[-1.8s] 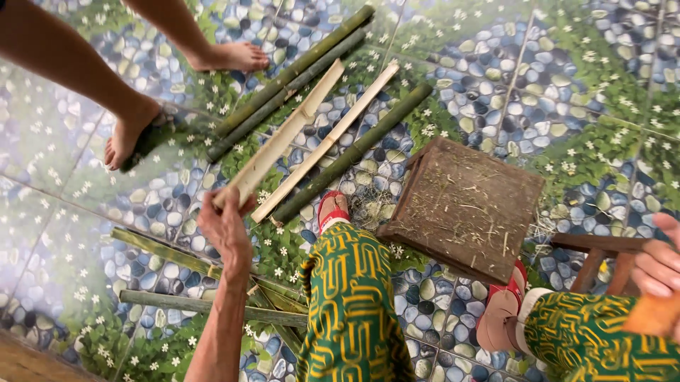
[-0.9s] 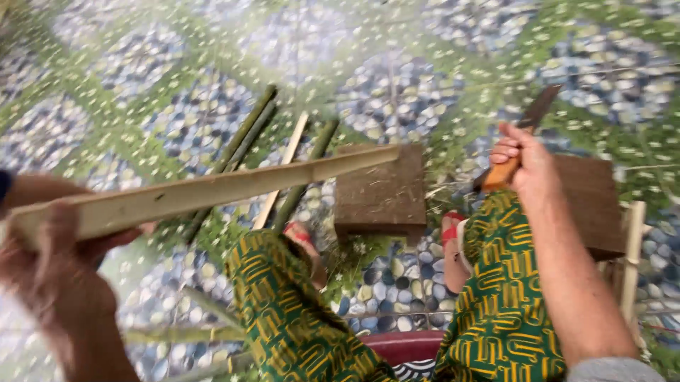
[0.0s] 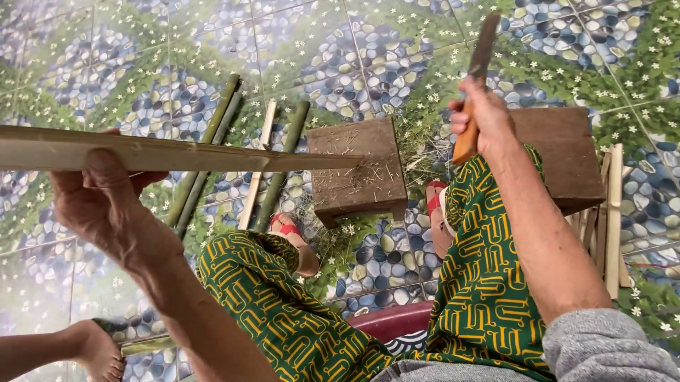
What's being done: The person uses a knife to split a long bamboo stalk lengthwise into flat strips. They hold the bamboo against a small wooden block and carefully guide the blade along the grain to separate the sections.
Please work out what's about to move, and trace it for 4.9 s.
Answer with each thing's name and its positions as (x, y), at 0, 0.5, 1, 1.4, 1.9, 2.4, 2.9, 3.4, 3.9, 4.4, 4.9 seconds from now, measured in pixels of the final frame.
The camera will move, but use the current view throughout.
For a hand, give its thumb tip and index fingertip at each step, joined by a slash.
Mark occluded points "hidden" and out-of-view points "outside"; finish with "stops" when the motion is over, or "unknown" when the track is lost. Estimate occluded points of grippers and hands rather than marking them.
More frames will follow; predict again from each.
split green bamboo half: (191, 157) (199, 187) (207, 191) (206, 190) (207, 196) (204, 195) (203, 198) (207, 189) (211, 186) (215, 182) (225, 182)
knife with orange wooden handle: (475, 83) (376, 169) (365, 159) (358, 169) (354, 173) (358, 171) (371, 169) (384, 162) stops
left hand: (99, 154)/(98, 139) (175, 191)/(159, 188) (177, 194)/(158, 188) (176, 191)/(167, 190) (181, 196)/(166, 194) (182, 196)/(168, 193) (160, 202)/(155, 205) (178, 182)/(179, 191) (200, 181)/(178, 178) (212, 170)/(201, 176) (236, 169)/(216, 172)
right hand: (464, 81)/(458, 86) (374, 178)/(376, 175) (370, 167)/(368, 163) (368, 184)/(372, 180) (366, 182)/(372, 187) (374, 186)/(385, 180) (376, 183)/(380, 181) (383, 178)/(389, 173) stops

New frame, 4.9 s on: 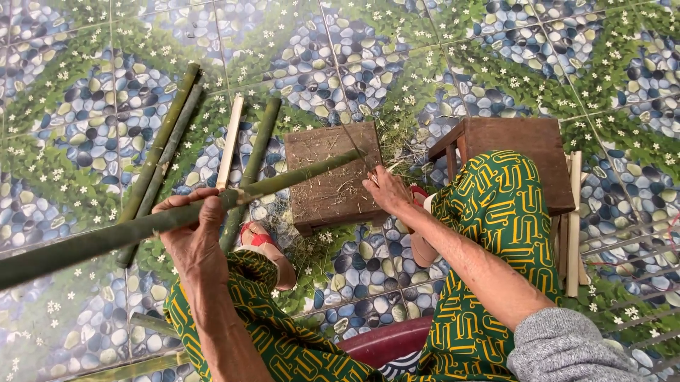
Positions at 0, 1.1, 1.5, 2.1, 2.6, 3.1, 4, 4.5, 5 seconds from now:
split green bamboo half: (197, 210) (201, 201) (198, 199) (197, 204) (197, 200) (200, 202) (208, 218) stops
knife with orange wooden handle: (369, 166) (353, 169) (373, 160) (377, 163) (373, 163) (357, 174) (379, 164) (369, 165) (362, 170)
left hand: (210, 194)/(184, 198) (207, 189)/(178, 193) (207, 187)/(177, 193) (211, 187)/(178, 194) (209, 186)/(182, 194) (214, 191)/(180, 191) (248, 212)/(224, 209) stops
right hand: (366, 182)/(372, 180) (370, 186)/(369, 186) (388, 185)/(381, 181) (383, 184)/(381, 181) (379, 186)/(380, 182) (372, 195)/(375, 189) (380, 185)/(382, 183) (370, 181)/(374, 180) (368, 186)/(374, 182)

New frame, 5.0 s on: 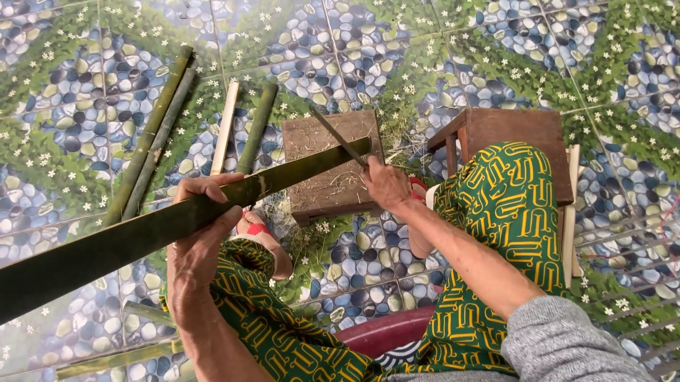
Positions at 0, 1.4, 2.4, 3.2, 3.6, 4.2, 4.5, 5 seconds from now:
split green bamboo half: (202, 209) (197, 203) (197, 199) (193, 195) (203, 181) (203, 177) (201, 181) (199, 183)
knife with orange wooden handle: (359, 159) (371, 157) (371, 157) (375, 158) (353, 152) (380, 146) stops
left hand: (241, 204)/(220, 202) (227, 197)/(192, 191) (221, 196)/(184, 189) (228, 187)/(189, 183) (243, 169)/(210, 163) (234, 170)/(200, 165) (238, 172)/(205, 167) (235, 173)/(199, 166)
right hand: (365, 176)/(371, 172) (376, 179)/(380, 176) (363, 173)/(372, 176) (373, 174)/(376, 178) (360, 166)/(366, 165) (373, 161)/(382, 166) stops

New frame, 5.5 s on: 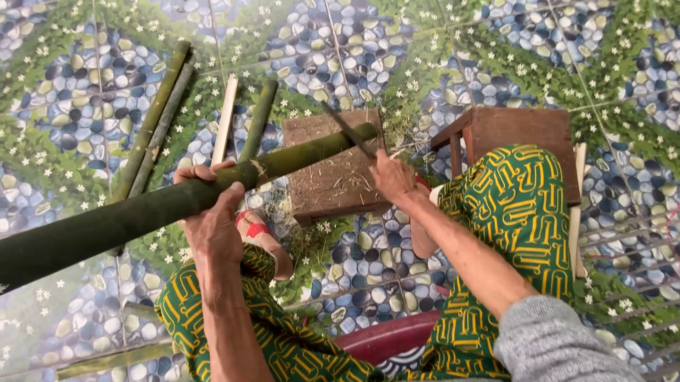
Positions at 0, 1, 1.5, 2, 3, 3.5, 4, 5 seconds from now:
split green bamboo half: (202, 191) (204, 190) (204, 190) (203, 190) (200, 190) (198, 189) (203, 189) (221, 189)
knife with orange wooden handle: (368, 151) (373, 151) (383, 154) (392, 153) (363, 159) (387, 154) (388, 155) (377, 150)
left hand: (241, 181)/(207, 176) (244, 181)/(210, 175) (243, 180)/(209, 174) (244, 180)/(211, 173) (236, 180)/(201, 173) (239, 181)/(204, 175) (240, 180)/(205, 174) (266, 181)/(238, 177)
right hand: (374, 170)/(379, 169) (374, 171)/(381, 166) (380, 173)/(387, 171) (391, 166)/(395, 170) (372, 178)/(379, 177) (391, 179)/(398, 180) (388, 181)/(396, 183) (379, 171)/(385, 170)

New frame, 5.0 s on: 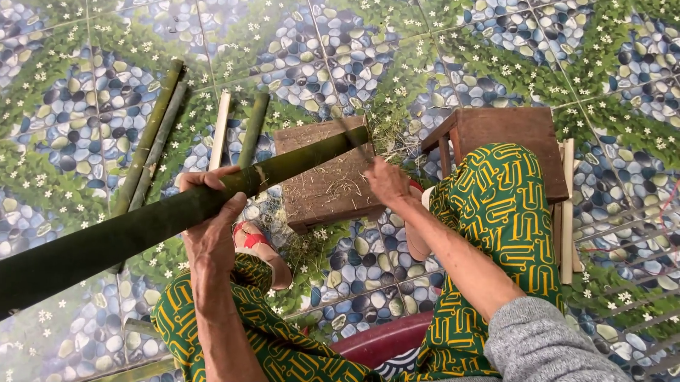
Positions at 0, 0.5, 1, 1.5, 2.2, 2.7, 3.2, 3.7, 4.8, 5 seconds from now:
split green bamboo half: (202, 201) (201, 206) (201, 199) (202, 198) (201, 191) (197, 195) (194, 200) (192, 199) stops
knife with orange wooden handle: (364, 155) (381, 154) (363, 153) (362, 161) (368, 154) (378, 156) stops
left hand: (246, 190)/(219, 188) (244, 190)/(216, 188) (244, 189)/(215, 188) (229, 187)/(196, 183) (216, 185)/(183, 185) (216, 184)/(182, 186) (217, 194)/(178, 187) stops
right hand: (367, 175)/(374, 174) (376, 176)/(380, 178) (369, 171)/(376, 173) (363, 181)/(368, 179) (372, 176)/(376, 173) (375, 177)/(380, 179) (382, 179)/(388, 177) (376, 179)/(385, 179) (378, 178)/(383, 178) (371, 179)/(377, 180)

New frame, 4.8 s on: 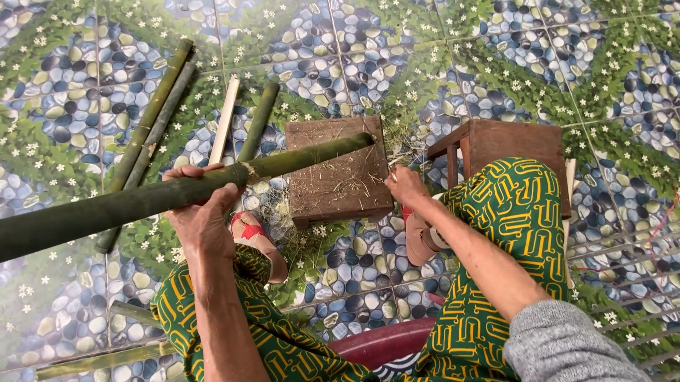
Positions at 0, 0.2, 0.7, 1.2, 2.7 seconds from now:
left hand: (236, 185)/(197, 171) (235, 184)/(197, 171) (237, 185)/(200, 173) (239, 184)/(202, 171) (261, 185)/(230, 173)

